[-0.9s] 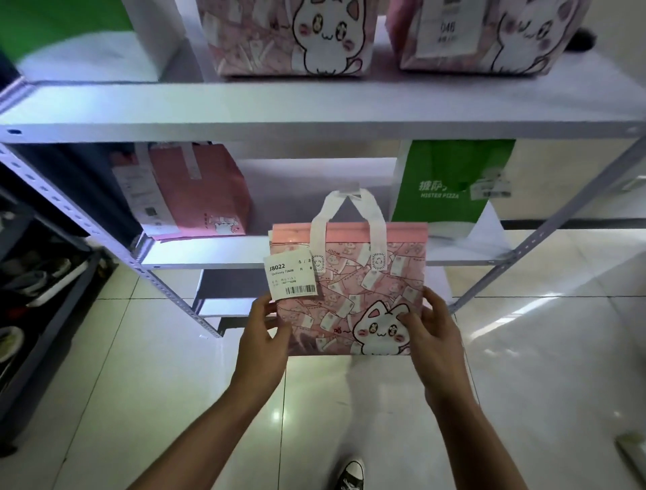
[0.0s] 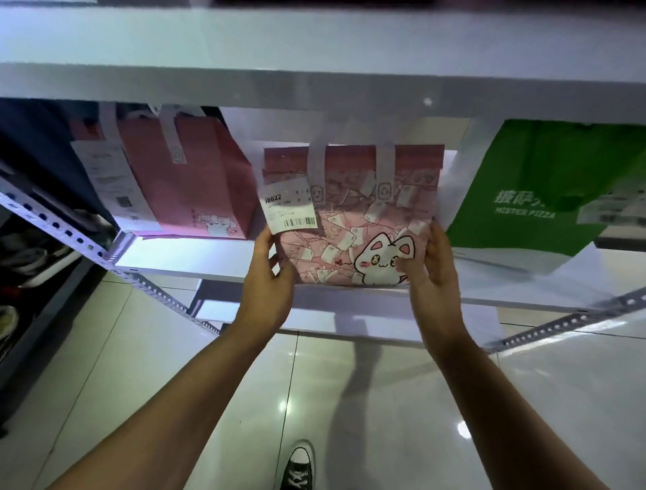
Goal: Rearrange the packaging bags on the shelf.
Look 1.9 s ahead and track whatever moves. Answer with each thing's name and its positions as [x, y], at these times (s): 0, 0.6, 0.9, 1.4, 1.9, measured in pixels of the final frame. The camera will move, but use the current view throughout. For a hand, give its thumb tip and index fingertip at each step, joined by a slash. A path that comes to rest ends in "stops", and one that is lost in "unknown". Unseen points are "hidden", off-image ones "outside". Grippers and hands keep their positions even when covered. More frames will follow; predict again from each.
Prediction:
pink patterned cat bag with white handles: [351, 216] [342, 185] [335, 179] stops
left hand: [292, 259]/[285, 224] [291, 232]/[283, 215] [291, 245]/[270, 222] [311, 246]/[294, 215] [302, 250]/[288, 220]
right hand: [398, 258]/[423, 216] [379, 237]/[407, 200] [403, 251]/[429, 219] [422, 260]/[451, 230] [420, 254]/[447, 224]

